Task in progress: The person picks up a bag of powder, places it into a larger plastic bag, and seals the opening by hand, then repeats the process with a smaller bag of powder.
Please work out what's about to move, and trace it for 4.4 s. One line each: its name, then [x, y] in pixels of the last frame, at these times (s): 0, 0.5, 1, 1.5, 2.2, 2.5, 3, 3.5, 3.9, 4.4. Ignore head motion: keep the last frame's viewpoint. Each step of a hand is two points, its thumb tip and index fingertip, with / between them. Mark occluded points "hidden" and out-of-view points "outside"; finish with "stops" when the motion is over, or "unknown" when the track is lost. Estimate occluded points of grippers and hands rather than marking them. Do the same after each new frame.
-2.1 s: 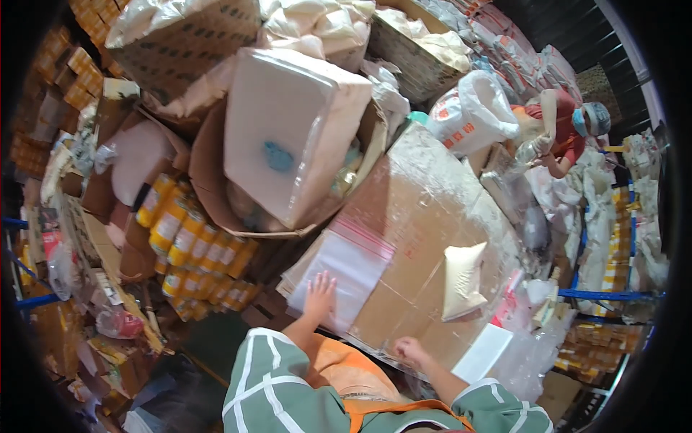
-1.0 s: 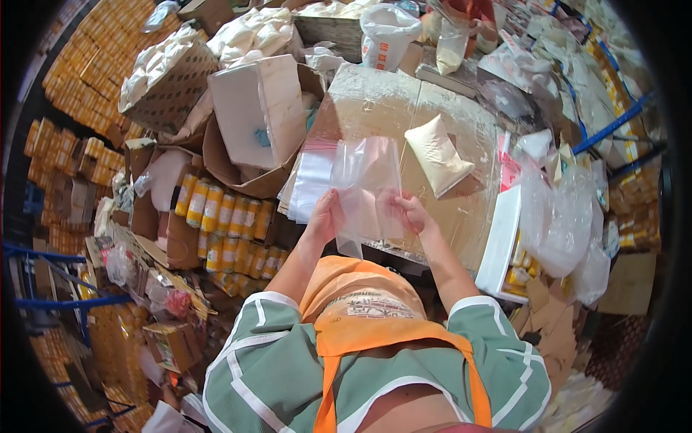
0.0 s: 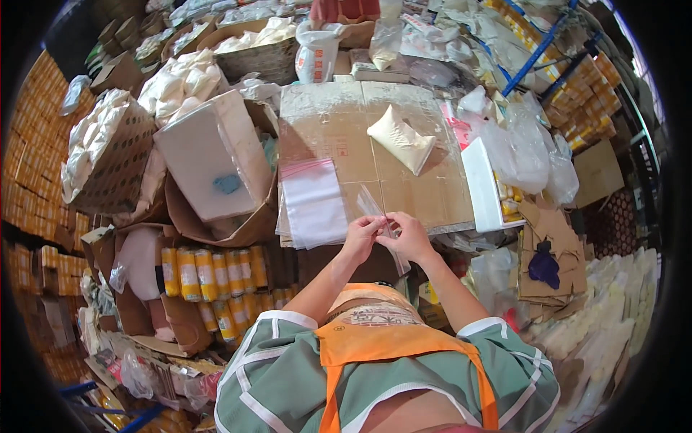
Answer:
clear zip bag with red seal: [383, 227] [382, 242] [406, 229] [461, 248] [438, 215] [416, 196] [391, 226] [421, 214] [405, 222] [380, 226]
left hand: [379, 217]/[380, 221] [408, 236]/[404, 240] [431, 237]/[429, 244] [484, 244]/[467, 258] [450, 217]/[447, 231] [411, 205]/[413, 214] [391, 214]/[381, 196] [390, 227]/[383, 219] [381, 227]/[375, 227] [346, 227]/[343, 227]
right hand: [383, 234]/[385, 219] [407, 246]/[408, 240] [430, 250]/[427, 252] [471, 256]/[470, 264] [452, 222]/[457, 224] [423, 224]/[424, 214] [406, 230]/[406, 231] [412, 238]/[412, 238] [415, 238]/[415, 236] [413, 235]/[409, 234]

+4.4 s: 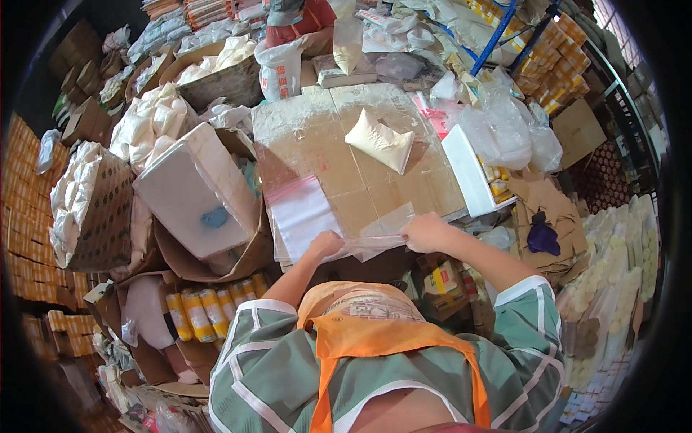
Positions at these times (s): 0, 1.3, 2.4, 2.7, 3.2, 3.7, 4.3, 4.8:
clear zip bag with red seal: [376, 235] [396, 178] [312, 314] [305, 337] [263, 286] [259, 221] [300, 164] [296, 166]
bag of cream-colored powder: [379, 141] [379, 141] [385, 142] [373, 157] [376, 186] [356, 191] [363, 186] [357, 190]
left hand: [343, 241]/[340, 241] [411, 193]/[404, 198] [333, 352]/[344, 354] [320, 369]/[327, 370] [235, 307]/[244, 311] [230, 211]/[237, 219] [291, 188]/[290, 187] [299, 181]/[296, 182]
right hand: [412, 240]/[407, 239] [397, 199]/[389, 180] [350, 137]/[362, 124] [349, 184]/[347, 167] [385, 195]/[394, 183] [329, 204]/[333, 179] [351, 202]/[360, 174] [355, 183]/[370, 172]

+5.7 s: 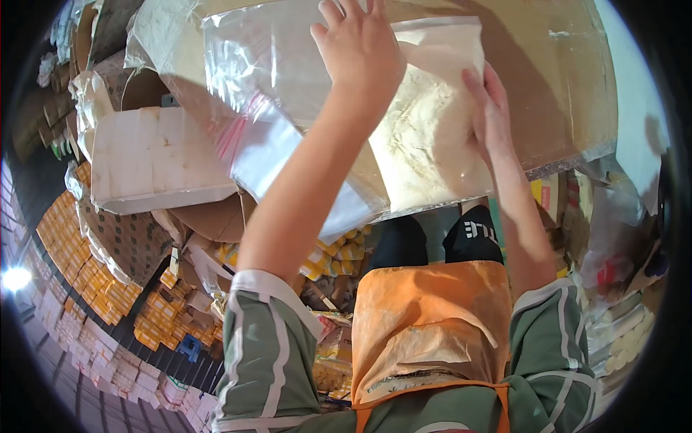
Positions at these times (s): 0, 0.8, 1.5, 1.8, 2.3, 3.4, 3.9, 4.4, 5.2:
clear zip bag with red seal: [270, 60] [340, 12] [351, 11] [347, 34] [368, 38] outside [390, 13] [438, 61] [461, 167]
bag of cream-colored powder: [429, 117] [464, 148] [464, 148] [429, 129] [422, 116] [427, 85] [421, 90] [439, 81] [466, 260]
left hand: outside [438, 33]/[427, 31] [359, 54]/[374, 38] [311, 80]/[304, 65] [367, 91]/[367, 88] [395, 74]/[392, 60] [399, 91]/[396, 83] [415, 90]/[394, 63] [378, 205]/[400, 142]
right hand: [468, 69]/[459, 56] [421, 77]/[411, 66] [425, 42]/[426, 32] [446, 46]/[441, 41] [445, 55]/[450, 50] [458, 41]/[442, 43] [464, 66]/[463, 57] [457, 66]/[451, 42] [526, 134]/[531, 152]

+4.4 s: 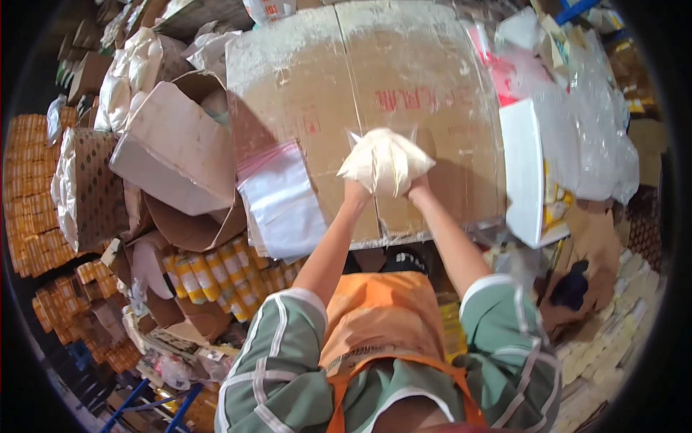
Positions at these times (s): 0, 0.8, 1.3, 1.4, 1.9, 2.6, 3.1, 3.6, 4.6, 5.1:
clear zip bag with red seal: [385, 160] [388, 196] [377, 192] [380, 191] [386, 184] [383, 198] [384, 199] [382, 197] [388, 196] [392, 200]
bag of cream-colored powder: [385, 161] [391, 201] [382, 195] [384, 198] [390, 188] [391, 208] [393, 211] [388, 206] [386, 208] [382, 208]
left hand: [372, 169]/[366, 155] [351, 204]/[365, 181] [343, 186]/[341, 186] [344, 182]/[343, 184] [362, 179]/[357, 185] [351, 218]/[353, 211] [350, 210]/[343, 209] [347, 214]/[352, 208] [353, 203]/[353, 200] [358, 206]/[356, 205]
right hand: [394, 165]/[394, 154] [419, 188]/[421, 194] [407, 178]/[408, 178] [415, 174]/[415, 176] [416, 168]/[419, 171] [423, 207]/[415, 199] [426, 192]/[423, 189] [419, 200]/[414, 192] [427, 187]/[429, 190] [435, 190]/[436, 193]

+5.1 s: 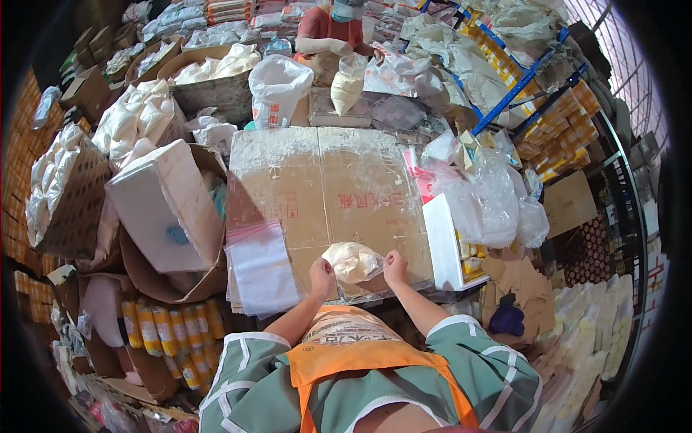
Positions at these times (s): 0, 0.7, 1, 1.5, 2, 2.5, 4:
clear zip bag with red seal: [355, 265] [352, 270] [348, 269] [336, 267] stops
left hand: [330, 269]/[329, 268] [326, 276]/[327, 271] [325, 277]/[319, 279] [299, 278]/[297, 279] [293, 276]/[292, 276] [292, 276]/[293, 276] [302, 279]/[298, 280]
right hand: [385, 259]/[387, 260] [389, 274]/[382, 268] [378, 270]/[378, 271] [364, 272]/[364, 271] stops

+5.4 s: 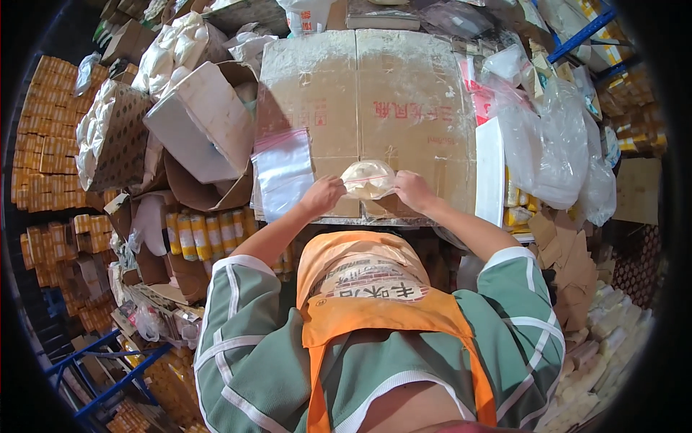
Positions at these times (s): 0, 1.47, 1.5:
clear zip bag with red seal: [368, 181] [370, 198] [372, 196]
bag of cream-colored powder: [368, 179] [369, 196] [370, 195]
left hand: [342, 194]/[343, 193] [368, 200]/[366, 190] [370, 197]/[368, 185]

